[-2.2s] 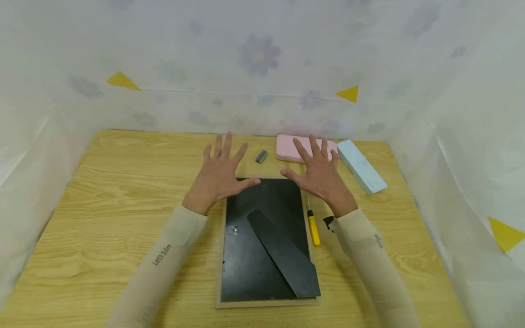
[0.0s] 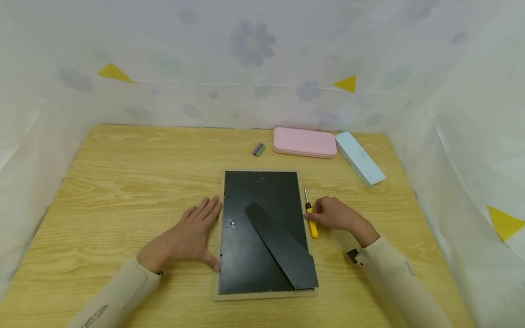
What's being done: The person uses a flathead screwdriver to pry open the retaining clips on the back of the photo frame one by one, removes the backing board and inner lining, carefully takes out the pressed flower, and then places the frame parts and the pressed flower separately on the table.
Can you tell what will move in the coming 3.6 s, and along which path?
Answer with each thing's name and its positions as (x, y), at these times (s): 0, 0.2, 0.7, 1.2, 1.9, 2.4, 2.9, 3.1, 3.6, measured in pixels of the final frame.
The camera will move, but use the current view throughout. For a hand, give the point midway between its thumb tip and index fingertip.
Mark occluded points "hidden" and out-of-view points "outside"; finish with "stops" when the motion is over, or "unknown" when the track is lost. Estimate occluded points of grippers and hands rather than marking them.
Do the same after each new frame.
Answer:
yellow-handled flathead screwdriver: hidden (310, 215) (306, 192) (263, 189) (250, 190) (248, 187) (238, 183) (234, 182) hidden

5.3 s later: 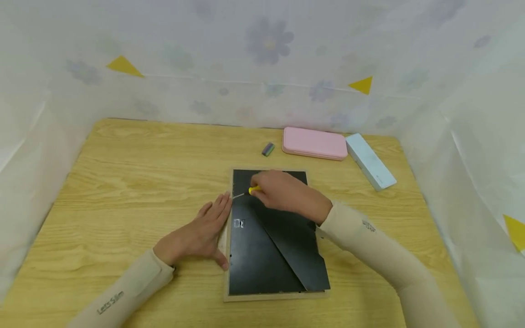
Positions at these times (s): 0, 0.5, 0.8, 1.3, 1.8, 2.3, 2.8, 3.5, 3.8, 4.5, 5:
yellow-handled flathead screwdriver: (252, 190) (258, 242) (261, 244) (261, 244) (261, 245) (254, 245) (247, 244) hidden hidden (248, 234) (275, 218)
right hand: (255, 195) (262, 244) (265, 248) (265, 247) (267, 253) (258, 254) (251, 254) (226, 249) (229, 254) (242, 240) (268, 223)

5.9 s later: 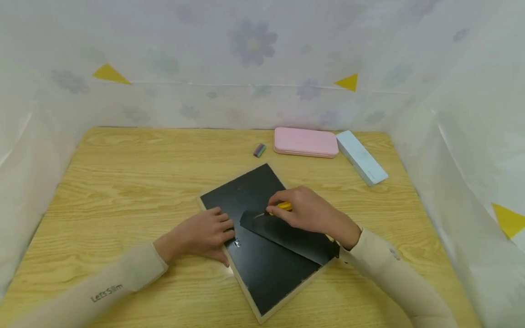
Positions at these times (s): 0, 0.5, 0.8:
left hand: (231, 250) (235, 266) (244, 271)

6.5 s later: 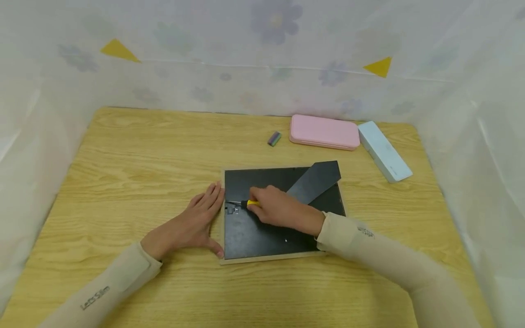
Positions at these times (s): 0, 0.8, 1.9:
yellow-handled flathead screwdriver: (249, 203) (245, 202) (235, 199)
right hand: (252, 208) (247, 207) (230, 205)

